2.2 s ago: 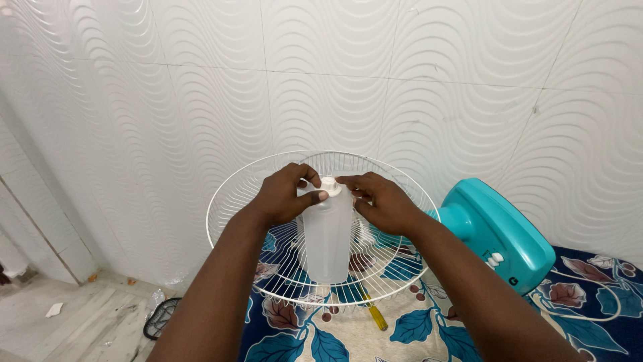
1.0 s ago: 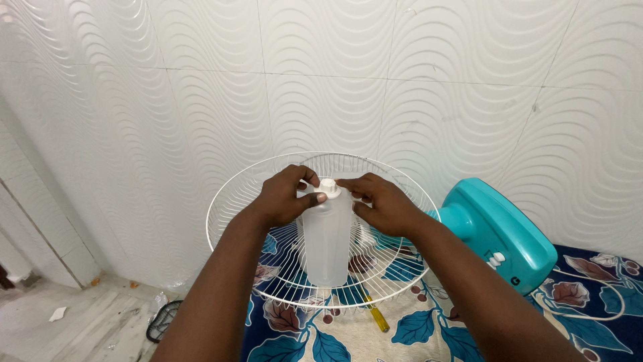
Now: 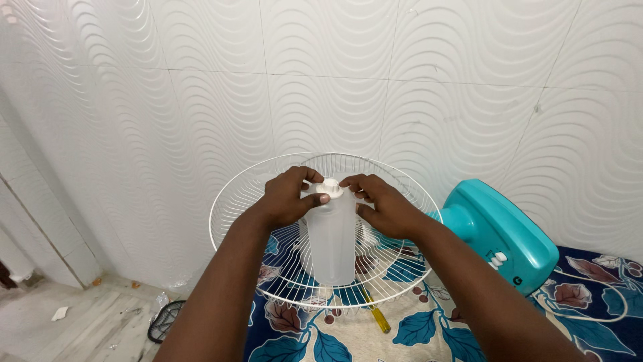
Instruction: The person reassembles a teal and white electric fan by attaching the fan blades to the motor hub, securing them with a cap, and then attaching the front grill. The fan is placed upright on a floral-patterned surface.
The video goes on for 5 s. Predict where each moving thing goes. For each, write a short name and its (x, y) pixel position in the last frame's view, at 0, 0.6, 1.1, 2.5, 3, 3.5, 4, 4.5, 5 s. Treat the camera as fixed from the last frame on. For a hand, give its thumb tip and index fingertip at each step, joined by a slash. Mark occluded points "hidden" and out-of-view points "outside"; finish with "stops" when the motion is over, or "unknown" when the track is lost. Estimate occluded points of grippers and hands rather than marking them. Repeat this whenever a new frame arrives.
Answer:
left hand: (329, 201)/(318, 184) (329, 200)/(321, 183) (329, 200)/(319, 185) (335, 206)/(319, 186) (335, 202)/(319, 187) (333, 200)/(319, 192) (333, 200)/(319, 192) (335, 191)/(331, 185) (340, 187)/(322, 181)

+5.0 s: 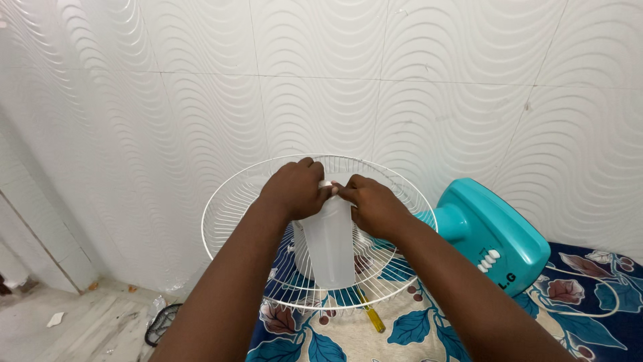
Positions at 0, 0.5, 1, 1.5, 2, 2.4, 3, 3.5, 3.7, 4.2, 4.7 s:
translucent plastic fan blades: (328, 219) (325, 220) (326, 213) (330, 213) (339, 209) (343, 212) (330, 217) (342, 207) stops
left hand: (333, 188)/(315, 182) (333, 188)/(316, 180) (332, 190)/(321, 182) (339, 191)/(327, 181) (335, 187)/(319, 191) (331, 183)/(318, 191) stops
right hand: (352, 209)/(333, 192) (354, 214)/(340, 186) (350, 223)/(349, 194) (369, 219)/(348, 194) (367, 227)/(348, 199) (356, 236)/(350, 202) (380, 211)/(349, 189) (352, 233)/(364, 191) (344, 229)/(360, 196) (347, 237)/(360, 189) (347, 232)/(356, 183)

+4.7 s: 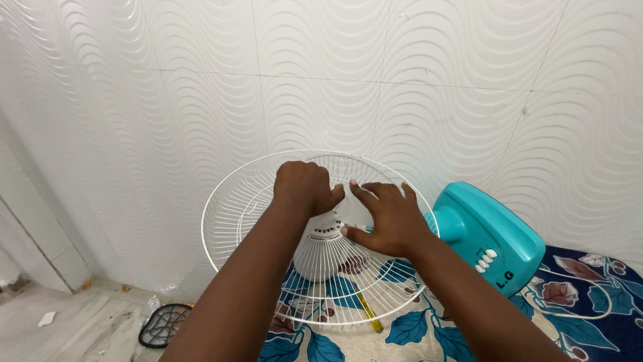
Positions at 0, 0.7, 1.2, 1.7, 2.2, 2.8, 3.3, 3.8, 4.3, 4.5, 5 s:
translucent plastic fan blades: (340, 211) (334, 216) (349, 213) (337, 211) (329, 220) (340, 213) (349, 212) (330, 220) (334, 216) (339, 214) (350, 212)
right hand: (345, 234)/(354, 185) (344, 236)/(354, 189) (351, 229)/(365, 207) (351, 231)/(361, 188) (363, 220)/(359, 182) (357, 219)/(373, 205) (346, 238)/(372, 205) (362, 228)/(358, 184) (354, 219)/(363, 189) (357, 215)/(373, 204) (357, 222)/(382, 221)

